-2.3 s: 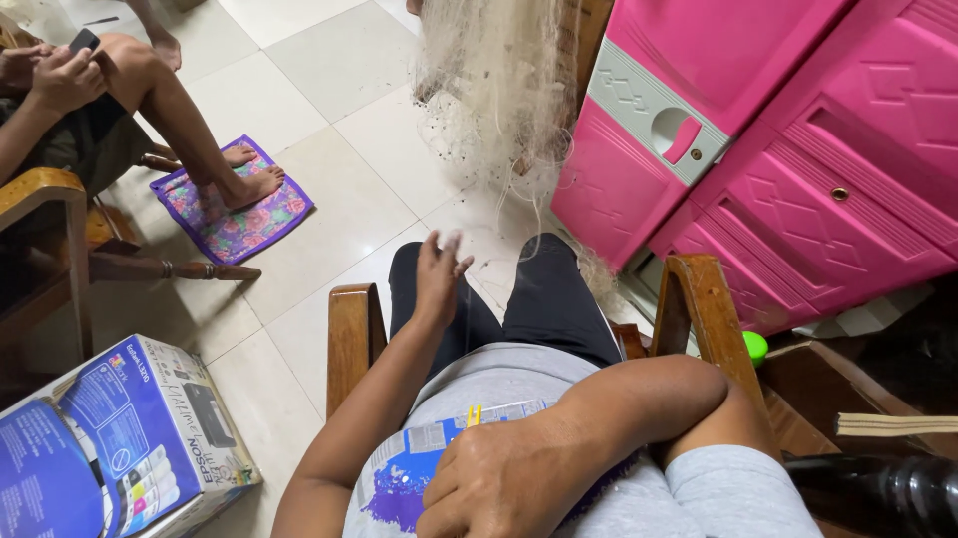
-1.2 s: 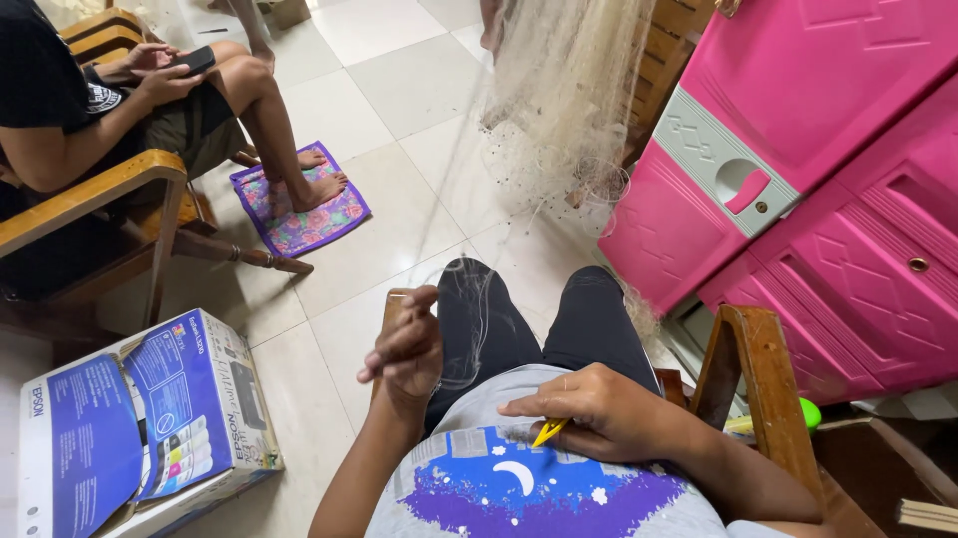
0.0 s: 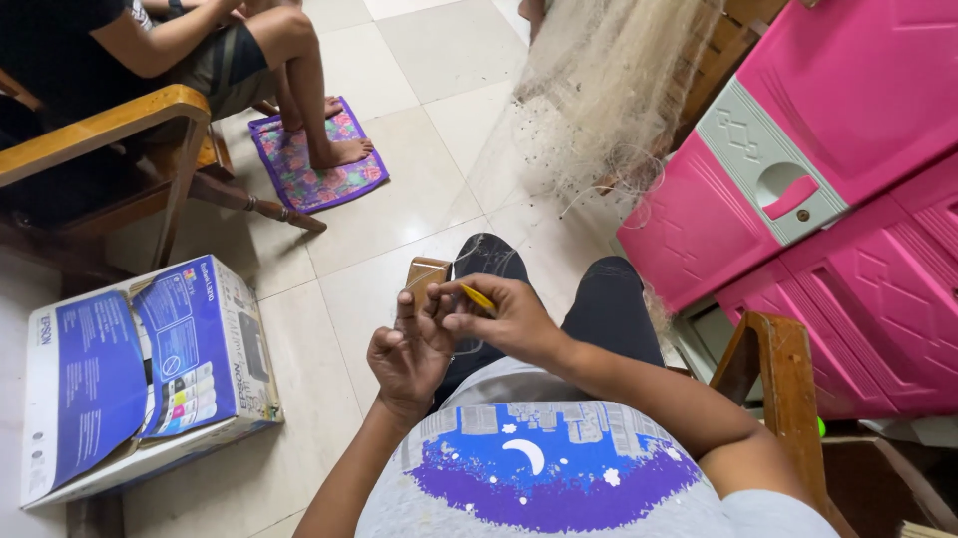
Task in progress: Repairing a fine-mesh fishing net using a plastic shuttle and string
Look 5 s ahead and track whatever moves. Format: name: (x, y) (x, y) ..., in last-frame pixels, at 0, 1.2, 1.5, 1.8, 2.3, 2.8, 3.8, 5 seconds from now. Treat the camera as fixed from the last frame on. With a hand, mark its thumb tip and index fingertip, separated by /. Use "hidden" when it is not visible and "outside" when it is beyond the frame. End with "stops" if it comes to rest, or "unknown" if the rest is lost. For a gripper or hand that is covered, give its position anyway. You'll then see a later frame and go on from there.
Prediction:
yellow plastic netting shuttle: (479, 299) (432, 375) (436, 378) (437, 379) (438, 381) (446, 381) (531, 309) (544, 302)
fine-mesh fishing net: (596, 105) (629, 117) (627, 120) (632, 119) (634, 114) (622, 114) (607, 125) (601, 139)
left hand: (400, 339)/(405, 301) (506, 293)/(521, 277) (479, 238)/(477, 223) (484, 253)/(458, 224) (437, 286)/(464, 231) (459, 260)/(452, 245) (390, 262)/(479, 275) (399, 268)/(451, 293)
right hand: (439, 324)/(434, 287) (431, 380)/(427, 366) (429, 380)/(423, 369) (429, 384)/(424, 373) (424, 384)/(425, 377) (434, 386)/(433, 377) (500, 312)/(497, 309) (510, 290)/(510, 292)

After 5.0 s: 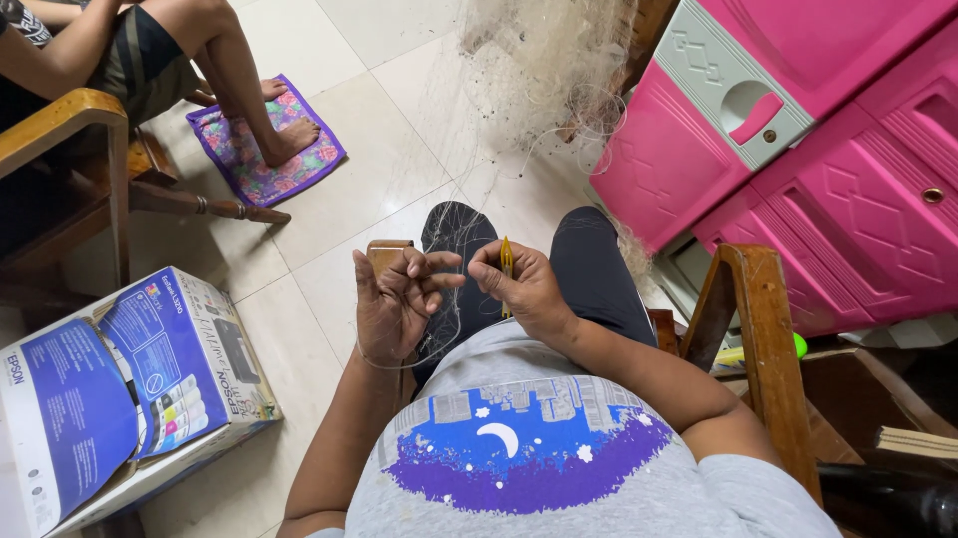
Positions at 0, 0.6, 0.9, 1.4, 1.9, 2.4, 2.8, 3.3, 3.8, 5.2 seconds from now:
yellow plastic netting shuttle: (506, 269) (475, 274) (475, 281) (462, 278) (486, 279) (529, 294) (542, 343) (568, 344) (586, 336) (547, 286)
fine-mesh fishing net: (542, 82) (541, 87) (540, 86) (536, 84) (536, 78) (523, 78) (524, 77) (524, 75) (522, 75) (499, 66)
left hand: (348, 257)/(409, 273) (356, 255)/(412, 273) (365, 261)/(425, 277) (383, 259)/(419, 264) (374, 257)/(400, 263) (372, 257)/(382, 257) (393, 263)/(377, 248) (406, 246)/(384, 246) (391, 271)/(380, 252) (400, 245)/(362, 253)
right hand: (468, 262)/(470, 264) (483, 275)/(468, 271) (479, 270)/(469, 274) (466, 292)/(497, 260) (495, 303)/(488, 286) (509, 310)/(498, 282) (527, 348)/(509, 344) (549, 342)/(533, 343) (559, 334)/(543, 333) (551, 297)/(521, 263)

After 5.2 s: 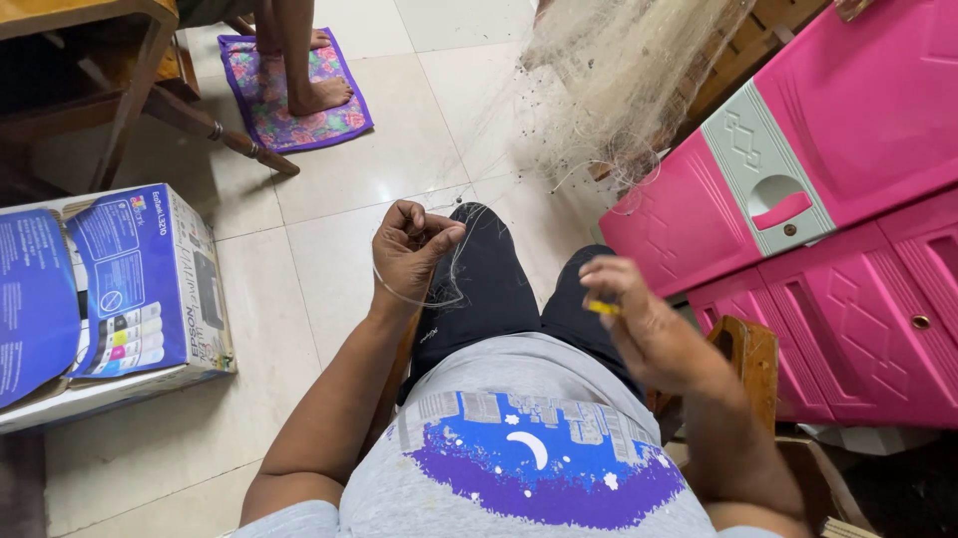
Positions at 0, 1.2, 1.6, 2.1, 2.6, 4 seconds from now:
yellow plastic netting shuttle: (602, 306) (504, 197) (469, 282) (498, 309) (482, 330) (556, 334)
left hand: (462, 228)/(421, 225) (469, 252)/(431, 250) (469, 239)/(427, 229) (445, 202)/(403, 193) (428, 202)/(386, 188) (425, 205)/(394, 204)
right hand: (601, 318)/(583, 278) (482, 253)/(481, 263) (450, 335)/(459, 346) (474, 289)/(483, 252) (433, 342)/(417, 331) (515, 344)/(508, 340)

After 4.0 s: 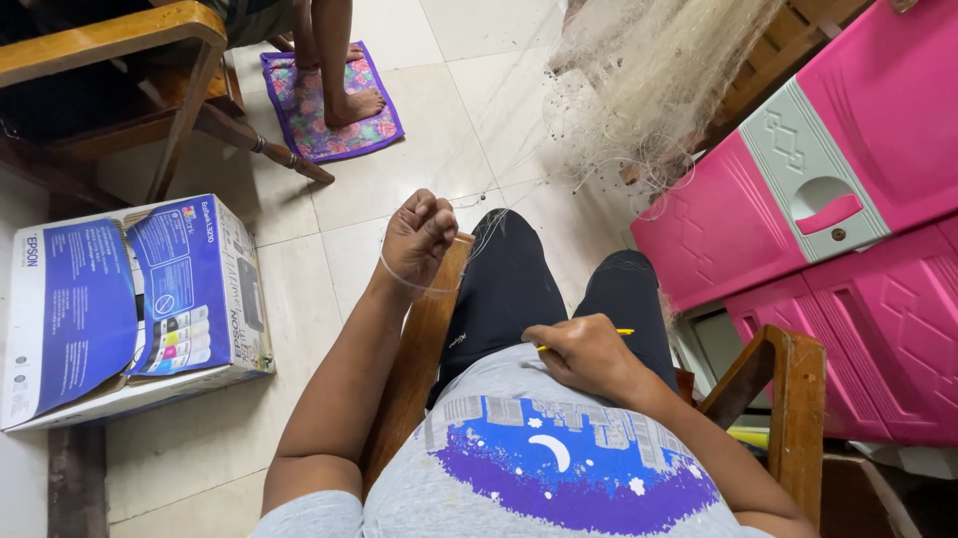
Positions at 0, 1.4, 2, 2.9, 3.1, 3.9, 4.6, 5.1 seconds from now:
yellow plastic netting shuttle: (584, 341) (581, 365) (576, 352) (527, 295) (525, 297) (542, 293) (658, 300) (711, 347)
fine-mesh fishing net: (644, 93) (652, 112) (650, 115) (643, 134) (640, 133) (646, 130) (635, 125) (635, 130)
left hand: (452, 212)/(422, 212) (459, 229)/(433, 225) (483, 275)/(450, 247) (476, 299)/(482, 283) (475, 297)/(484, 283) (514, 304)/(504, 280) (505, 299)/(485, 267) (497, 291)/(476, 262)
right hand: (541, 350)/(535, 346) (530, 394)/(499, 377) (520, 393)/(489, 355) (529, 288)/(524, 287) (525, 293)/(528, 290) (535, 323)/(523, 320) (655, 307)/(646, 296) (664, 345)/(653, 340)

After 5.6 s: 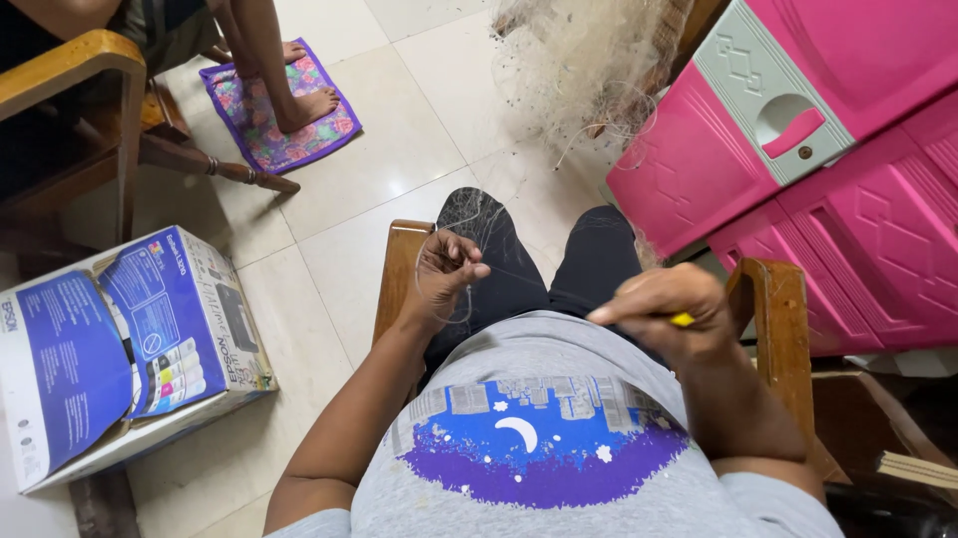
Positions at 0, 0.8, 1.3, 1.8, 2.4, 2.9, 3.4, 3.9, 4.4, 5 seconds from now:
yellow plastic netting shuttle: (674, 318) (508, 260) (504, 265) (504, 281) (547, 246) (554, 236) (524, 275) (538, 263) (542, 248) (530, 238)
left hand: (486, 267)/(451, 255) (484, 257)/(462, 263) (491, 263)/(471, 265) (487, 258)/(457, 260) (480, 257)/(449, 261) stops
right hand: (618, 328)/(592, 322) (516, 250)/(507, 253) (511, 263)/(515, 257) (513, 323)/(513, 319) (515, 260)/(494, 262) (515, 251)/(505, 254) (523, 271)/(520, 260) (503, 267)/(497, 269) (501, 266)/(496, 269) (496, 267)/(496, 277)

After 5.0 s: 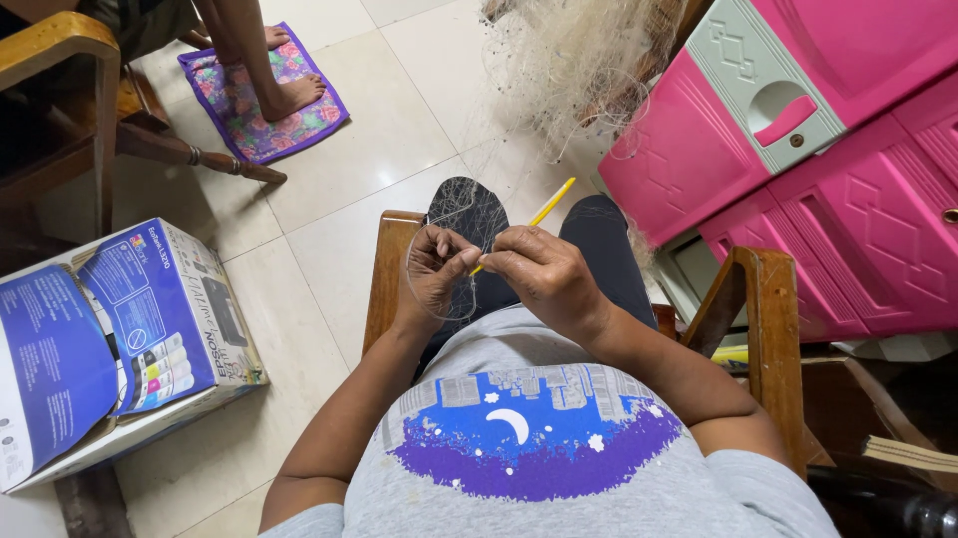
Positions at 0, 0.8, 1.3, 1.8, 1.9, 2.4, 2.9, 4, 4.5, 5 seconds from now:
yellow plastic netting shuttle: (524, 227) (513, 277) (594, 290) (567, 339) (567, 321) (556, 311) (513, 321) (503, 330) stops
fine-mesh fishing net: (569, 82) (570, 74) (571, 76) (572, 79) (571, 81) (579, 63) (593, 19) (575, 27) (576, 39) (577, 41)
left hand: (474, 250)/(442, 254) (471, 251)/(437, 253) (468, 250)/(434, 251) (464, 247)/(430, 249) (467, 249)/(432, 248) (374, 260)/(423, 213) (258, 267)/(381, 146) (331, 242)/(456, 203) (338, 238)/(457, 212) (348, 238)/(462, 216)
right hand: (489, 258)/(490, 267) (499, 315)/(501, 314) (590, 298)/(583, 297) (527, 338)/(514, 331) (518, 345)/(513, 347) (510, 327)/(496, 327) (468, 337)/(436, 322) (462, 355)/(429, 346) stops

